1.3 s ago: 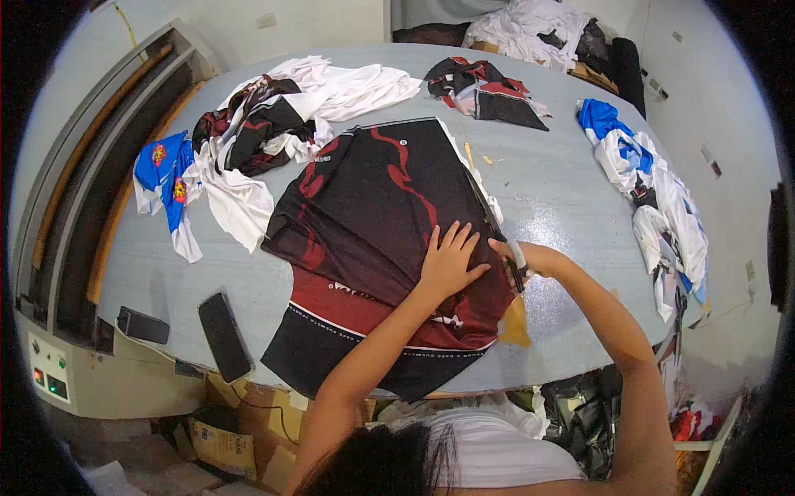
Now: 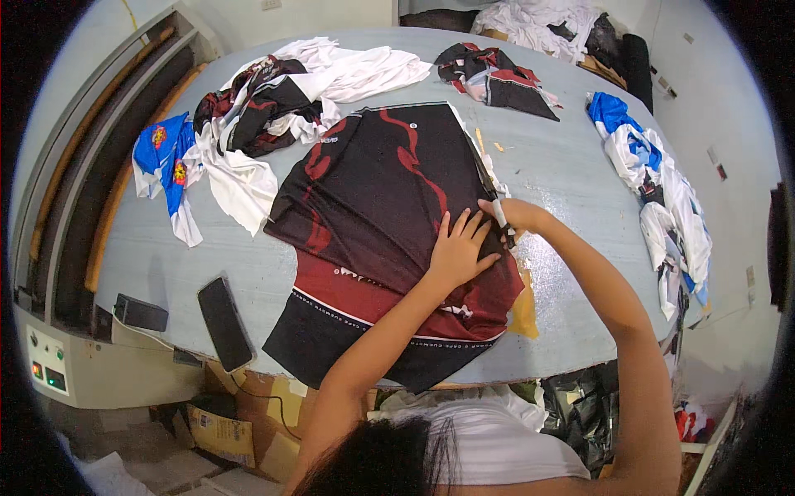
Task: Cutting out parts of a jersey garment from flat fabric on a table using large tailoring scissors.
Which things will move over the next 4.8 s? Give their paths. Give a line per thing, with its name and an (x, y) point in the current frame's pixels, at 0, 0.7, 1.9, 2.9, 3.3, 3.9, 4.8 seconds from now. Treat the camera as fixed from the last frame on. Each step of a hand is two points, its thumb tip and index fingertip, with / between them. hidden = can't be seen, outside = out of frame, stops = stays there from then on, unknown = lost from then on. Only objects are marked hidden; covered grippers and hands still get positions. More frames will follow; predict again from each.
large tailoring scissors: (497, 206) (497, 193) (484, 171) (480, 153) (477, 143) (537, 222) (633, 322)
right hand: (477, 200)/(490, 222) (475, 186)/(494, 207) (463, 167)/(483, 187) (466, 148)/(484, 168) (460, 144)/(479, 165) (531, 223)/(527, 241) (615, 342)/(612, 350)

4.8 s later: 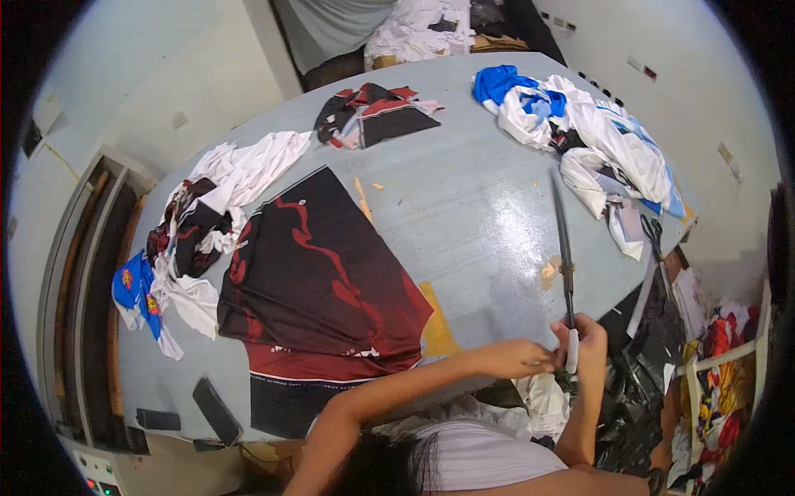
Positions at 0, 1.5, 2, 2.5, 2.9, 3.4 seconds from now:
large tailoring scissors: (569, 298) (561, 275) stops
black and red jersey panel: (317, 300) (417, 291) (390, 220) (365, 88) (365, 114) (365, 114)
left hand: (547, 372)/(550, 362) (391, 315)/(357, 214) (383, 203)/(390, 199) (358, 83)/(345, 68) (397, 174)/(390, 160) (393, 194)/(390, 183)
right hand: (558, 325)/(563, 332) (430, 250)/(429, 212) (419, 195)/(408, 179) (437, 201)/(434, 200) (439, 200)/(436, 198) (426, 204)/(430, 185)

